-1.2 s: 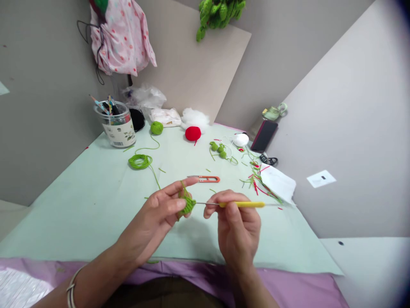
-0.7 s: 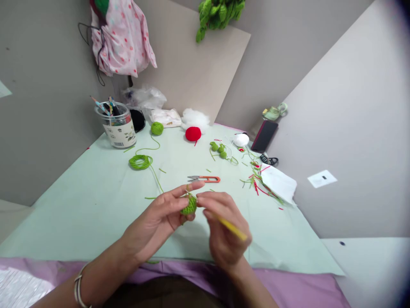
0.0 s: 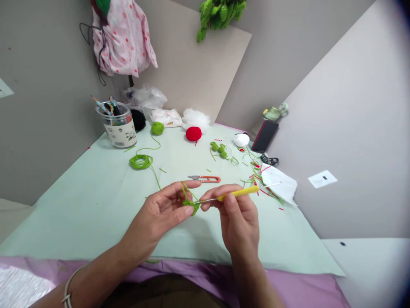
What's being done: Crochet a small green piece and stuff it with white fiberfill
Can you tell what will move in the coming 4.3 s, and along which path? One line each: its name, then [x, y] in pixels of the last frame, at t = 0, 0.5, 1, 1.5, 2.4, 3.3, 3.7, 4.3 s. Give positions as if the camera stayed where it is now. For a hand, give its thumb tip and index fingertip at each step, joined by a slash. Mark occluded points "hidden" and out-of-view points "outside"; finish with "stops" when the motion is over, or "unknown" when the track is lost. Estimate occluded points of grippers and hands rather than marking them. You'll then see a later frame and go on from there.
yellow-handled crochet hook: [237, 193] [213, 243] [232, 207] [230, 203] [241, 237] [245, 222] [248, 210] [245, 200]
left hand: [197, 203]/[199, 184] [197, 199]/[197, 175] [200, 202]/[199, 180] [198, 203]/[200, 182] [191, 206]/[197, 185] [194, 203]/[196, 183] [193, 198]/[195, 181] [190, 198]/[195, 185]
right hand: [227, 194]/[214, 197] [204, 217]/[193, 209] [210, 204]/[201, 199] [218, 200]/[207, 199] [216, 219]/[203, 214] [221, 210]/[209, 206] [226, 204]/[215, 202] [233, 197]/[221, 199]

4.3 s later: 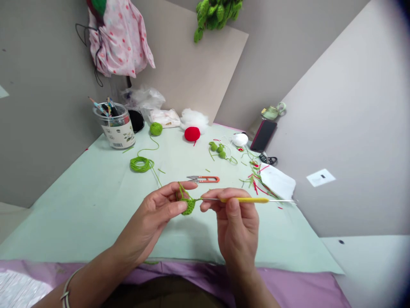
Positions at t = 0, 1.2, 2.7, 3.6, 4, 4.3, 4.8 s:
yellow-handled crochet hook: [243, 200] [244, 207] [237, 207] [216, 245] [231, 206] [231, 196] [241, 222]
small green crochet piece: [188, 206] [187, 206] [186, 205] [185, 208] [194, 213] [195, 210] [188, 204]
left hand: [189, 198]/[194, 185] [189, 205]/[189, 177] [188, 196]/[193, 175] [199, 203]/[196, 178] [200, 213]/[203, 188] [194, 203]/[199, 187] [189, 204]/[194, 185]
right hand: [232, 197]/[220, 200] [225, 206]/[212, 206] [223, 204]/[212, 207] [201, 215]/[193, 207] [217, 204]/[207, 206] [221, 194]/[210, 198] [215, 212]/[202, 210]

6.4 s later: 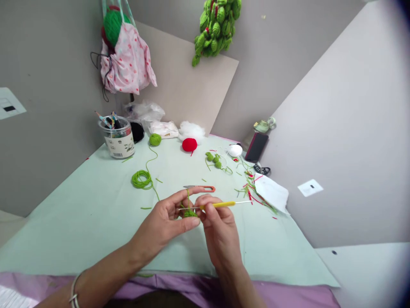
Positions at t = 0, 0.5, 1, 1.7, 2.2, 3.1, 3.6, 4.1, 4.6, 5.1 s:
yellow-handled crochet hook: [218, 205] [208, 179] [201, 182] [197, 186] [199, 188] [202, 187] [203, 199] [186, 217] [183, 208] [184, 203]
small green crochet piece: [190, 214] [190, 196] [191, 190] [184, 189] [185, 191] stops
left hand: [203, 217]/[205, 188] [198, 183]/[201, 172] [190, 193]/[192, 176] [185, 187]/[188, 179] [184, 183]/[185, 176] [185, 185]/[186, 170] [187, 188]/[189, 178] [187, 183]/[190, 177] [185, 179]/[186, 172] [190, 189]/[189, 169]
right hand: [211, 201]/[204, 206] [198, 179]/[192, 181] [192, 180]/[190, 181] [186, 182]/[183, 182] [187, 186]/[190, 185] [189, 185]/[189, 183] [190, 190]/[186, 194] [186, 195]/[176, 193] [196, 204]/[174, 187] [204, 193]/[197, 193]

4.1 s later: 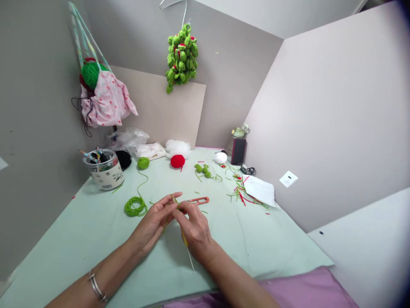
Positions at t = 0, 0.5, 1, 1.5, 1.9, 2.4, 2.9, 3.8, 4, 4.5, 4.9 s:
yellow-handled crochet hook: [183, 234] [179, 226] [180, 221] [173, 234] [167, 244] [169, 249] [170, 248] [172, 248] [172, 248] [174, 224] [207, 221]
small green crochet piece: [179, 207] [180, 207] [181, 207] [180, 212] [180, 224] [182, 230] [183, 230] [184, 229] [184, 228] [180, 201] [188, 217]
orange thread snips: [197, 201] [197, 201] [193, 203] [199, 198] [195, 216] [196, 223] [195, 224] [192, 223] [192, 222] [197, 211] [201, 203]
left hand: [179, 201]/[181, 194] [177, 198]/[177, 191] [182, 206]/[180, 187] [181, 207]/[183, 190] [181, 220]/[188, 198] [184, 226]/[193, 203] [184, 225]/[192, 204] [185, 224]/[193, 204] [185, 223]/[192, 203] [179, 199]/[178, 193] [189, 219]/[186, 200]
right hand: [180, 213]/[170, 213] [191, 219]/[168, 207] [199, 206]/[191, 207] [205, 206]/[192, 204] [193, 215]/[194, 221] [192, 224]/[194, 232] [193, 227]/[190, 234] [190, 224]/[190, 232] [192, 223]/[193, 231] [195, 209]/[186, 199] [201, 219]/[194, 219]

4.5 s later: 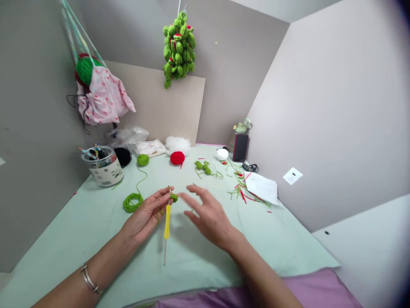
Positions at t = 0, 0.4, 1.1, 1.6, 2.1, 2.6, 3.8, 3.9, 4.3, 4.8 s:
yellow-handled crochet hook: [168, 221] [196, 219] [199, 229] [203, 226] [204, 239] [204, 242] [188, 272] [192, 277] [208, 240] [208, 238]
small green crochet piece: [174, 198] [178, 213] [187, 232] [180, 231] [177, 237] [176, 238] hidden hidden [179, 242] [177, 241]
orange thread snips: [190, 208] [195, 200] stops
left hand: [173, 196]/[172, 190] [178, 216]/[177, 197] [187, 229]/[181, 207] [178, 227]/[178, 204] [177, 228]/[180, 210] [171, 230]/[182, 208] [180, 232]/[169, 199] [178, 228]/[174, 202] [181, 235]/[173, 199] [176, 233]/[172, 199]
right hand: [190, 206]/[180, 195] [190, 216]/[182, 217] [193, 228]/[187, 228] [186, 230]/[185, 223] [179, 240]/[185, 232] [185, 239]/[183, 233] [182, 243]/[169, 237] [182, 244]/[170, 239] [190, 236]/[184, 234] [193, 234]/[183, 234]

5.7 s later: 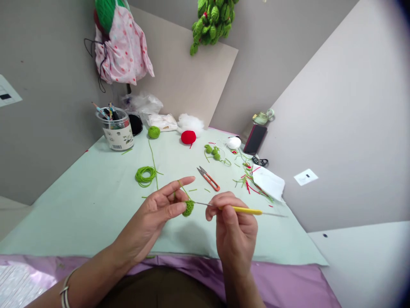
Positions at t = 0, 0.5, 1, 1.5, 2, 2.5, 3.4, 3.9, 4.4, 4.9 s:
yellow-handled crochet hook: [242, 210] [230, 198] [239, 213] [231, 235] [237, 214] [210, 235] [238, 205] [201, 248] [221, 216] [220, 204]
right hand: [223, 204]/[213, 205] [219, 194]/[207, 201] [219, 207]/[205, 210] [208, 215]/[195, 213] [217, 207]/[207, 204] [198, 211]/[190, 203] [220, 202]/[207, 206] [195, 219]/[184, 210] [197, 205]/[187, 200] [206, 198]/[197, 199]

